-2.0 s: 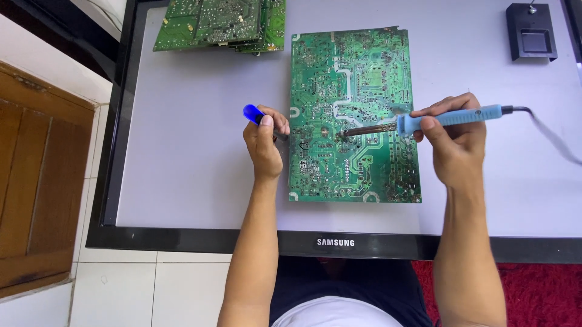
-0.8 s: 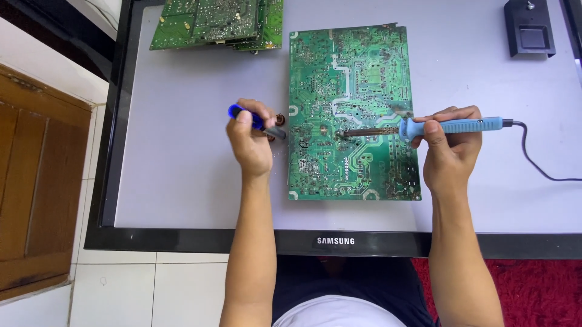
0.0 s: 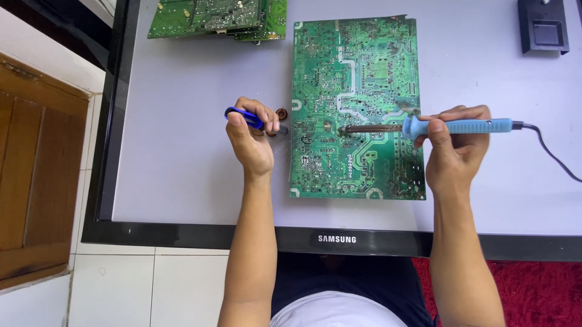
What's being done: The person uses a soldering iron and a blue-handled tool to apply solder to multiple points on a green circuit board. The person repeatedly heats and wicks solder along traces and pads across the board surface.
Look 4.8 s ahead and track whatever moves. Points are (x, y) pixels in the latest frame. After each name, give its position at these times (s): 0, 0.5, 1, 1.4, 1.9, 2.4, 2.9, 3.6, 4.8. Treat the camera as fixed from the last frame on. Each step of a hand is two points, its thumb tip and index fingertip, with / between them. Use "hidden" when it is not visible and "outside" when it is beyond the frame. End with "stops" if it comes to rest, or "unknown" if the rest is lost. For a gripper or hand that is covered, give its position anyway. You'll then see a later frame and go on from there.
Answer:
light blue soldering iron: (426, 127) (430, 119) (423, 94) (421, 90) (430, 107) stops
blue and silver desoldering pump: (256, 122) (257, 121) (257, 118) (258, 110) (261, 114) (261, 113) (262, 113) (262, 113) (260, 118)
left hand: (233, 116)/(264, 122) (234, 116)/(265, 124) (223, 115)/(264, 121) (258, 92)/(266, 98) (252, 105)/(270, 113) (253, 103)/(271, 113) (251, 108)/(272, 113) (248, 108)/(272, 114) (234, 108)/(271, 124)
right hand: (435, 120)/(448, 119) (441, 109)/(453, 110) (430, 78)/(434, 81) (431, 70)/(433, 74) (432, 93)/(448, 90) (448, 92)/(455, 96) (453, 91)/(459, 97) (443, 92)/(449, 96) (448, 90)/(453, 95)

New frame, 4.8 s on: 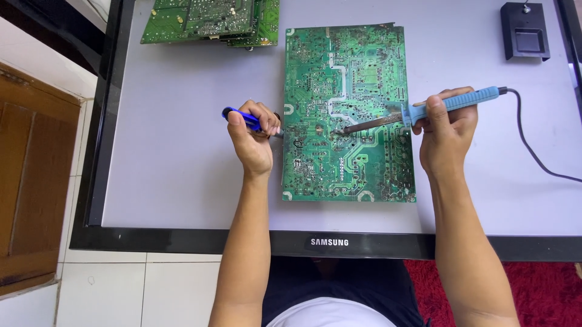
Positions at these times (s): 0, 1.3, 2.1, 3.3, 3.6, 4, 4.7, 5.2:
light blue soldering iron: (420, 112) (417, 113) (416, 113) (404, 161) (397, 170) (405, 166) (409, 161) (411, 161)
left hand: (226, 113)/(263, 129) (232, 112)/(265, 127) (233, 113)/(264, 129) (235, 116)/(265, 132) (230, 115)/(265, 131) (231, 114)/(265, 130) (236, 117)/(266, 132) (237, 116)/(265, 132)
right hand: (434, 96)/(439, 101) (429, 97)/(436, 103) (427, 98)/(434, 102) (407, 163)/(428, 159) (394, 170)/(416, 173) (404, 164)/(423, 168) (416, 159)/(434, 160) (420, 159)/(437, 159)

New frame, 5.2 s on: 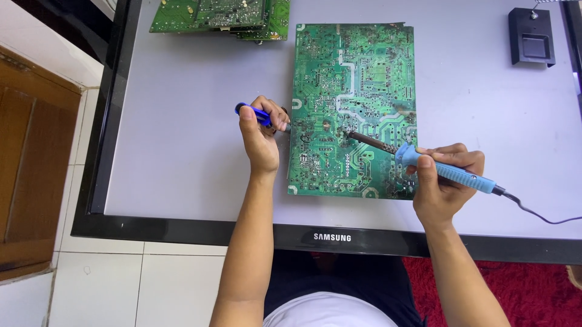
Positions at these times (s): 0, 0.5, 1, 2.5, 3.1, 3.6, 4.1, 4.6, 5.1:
light blue soldering iron: (417, 159) (419, 155) (422, 146) (418, 103) (418, 115) (421, 137) (423, 138) (424, 126) (448, 146)
blue and silver desoldering pump: (263, 118) (263, 117) (263, 118) (250, 116) (300, 91) (316, 96) (324, 96) (321, 98) (333, 95)
left hand: (248, 107)/(274, 125) (248, 108)/(274, 125) (247, 108)/(273, 125) (221, 114)/(260, 123) (301, 77)/(315, 52) (315, 86)/(329, 71) (322, 84)/(338, 69) (319, 85)/(334, 71) (352, 96)/(351, 80)
right hand: (426, 156)/(444, 158) (428, 152)/(446, 153) (433, 137)/(446, 142) (420, 82)/(441, 88) (423, 96)/(439, 103) (426, 124)/(442, 131) (425, 122)/(441, 129) (431, 114)/(444, 121) (461, 135)/(474, 143)

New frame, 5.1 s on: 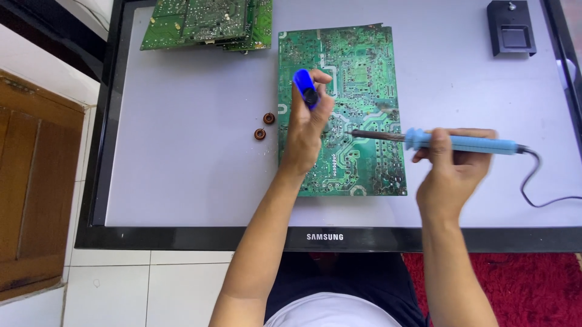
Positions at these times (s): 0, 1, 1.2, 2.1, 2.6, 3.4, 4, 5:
light blue soldering iron: (429, 140) (409, 125) (407, 125) (397, 99) (399, 115) (401, 130) (399, 129) (377, 96)
blue and silver desoldering pump: (311, 98) (251, 123) (253, 117) (253, 118) (254, 117) (254, 117) (254, 117) (225, 109)
left hand: (327, 98)/(329, 83) (227, 116)/(262, 132) (234, 100)/(270, 120) (255, 111)/(269, 118) (260, 110)/(268, 118) (259, 111)/(269, 122) (258, 111)/(267, 121) (217, 98)/(234, 112)
right hand: (440, 129)/(454, 136) (420, 113)/(430, 118) (419, 114)/(428, 118) (401, 79)/(417, 86) (406, 102)/(418, 107) (410, 120)/(423, 122) (408, 119)/(422, 122) (370, 82)/(389, 88)

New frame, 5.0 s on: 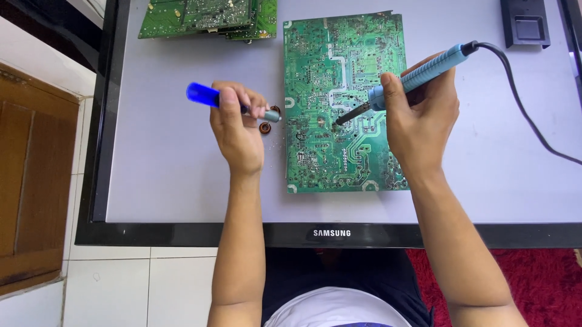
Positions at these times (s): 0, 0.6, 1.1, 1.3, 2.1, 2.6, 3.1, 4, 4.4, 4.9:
light blue soldering iron: (395, 88) (407, 133) (459, 137) (451, 136) (409, 131) (424, 133) (425, 134) (426, 139) (426, 140) (421, 142)
blue and silver desoldering pump: (234, 103) (303, 91) (329, 89) (292, 91) (261, 124) (266, 125) (266, 125) (262, 125) stops
left hand: (226, 91)/(243, 105) (301, 77)/(316, 92) (359, 94)/(344, 92) (312, 90)/(307, 84) (249, 114)/(271, 137) (264, 116)/(279, 138) (262, 116)/(278, 138) (255, 116)/(275, 138) (251, 116)/(274, 137) (245, 116)/(268, 136)
right hand: (387, 73)/(407, 80) (410, 118)/(425, 125) (470, 123)/(484, 134) (466, 123)/(476, 131) (401, 131)/(416, 121) (437, 122)/(445, 127) (436, 124)/(447, 127) (437, 130)/(450, 132) (438, 133)/(452, 134) (430, 134)/(444, 134)

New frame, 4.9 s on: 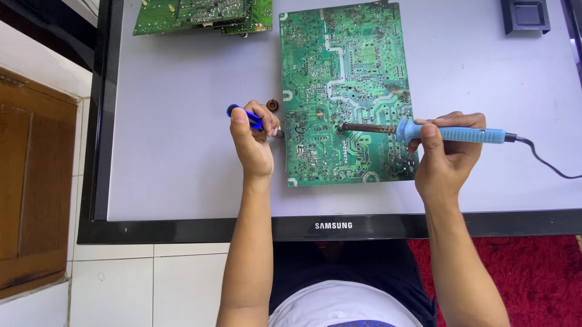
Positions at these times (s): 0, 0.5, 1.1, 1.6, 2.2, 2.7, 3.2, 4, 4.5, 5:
light blue soldering iron: (419, 132) (419, 133) (421, 130) (425, 131) (424, 131) (422, 130) (392, 108) (418, 105) (419, 114) (436, 134)
blue and silver desoldering pump: (255, 121) (256, 121) (257, 121) (251, 124) (238, 132) (267, 126) (278, 116) (292, 108) (303, 101) (306, 101)
left hand: (241, 111)/(265, 131) (243, 112)/(268, 132) (244, 112)/(270, 133) (230, 114)/(262, 131) (183, 138)/(242, 144) (215, 122)/(270, 138) (230, 107)/(282, 127) (277, 97)/(297, 113) (302, 93)/(314, 85) (307, 91)/(319, 84)
right hand: (429, 124)/(442, 124) (430, 125)/(444, 125) (434, 123)/(445, 123) (437, 122)/(450, 123) (436, 122)/(448, 124) (434, 121)/(445, 124) (376, 108)/(392, 107) (411, 99)/(424, 100) (414, 106)/(429, 107) (438, 124)/(452, 126)

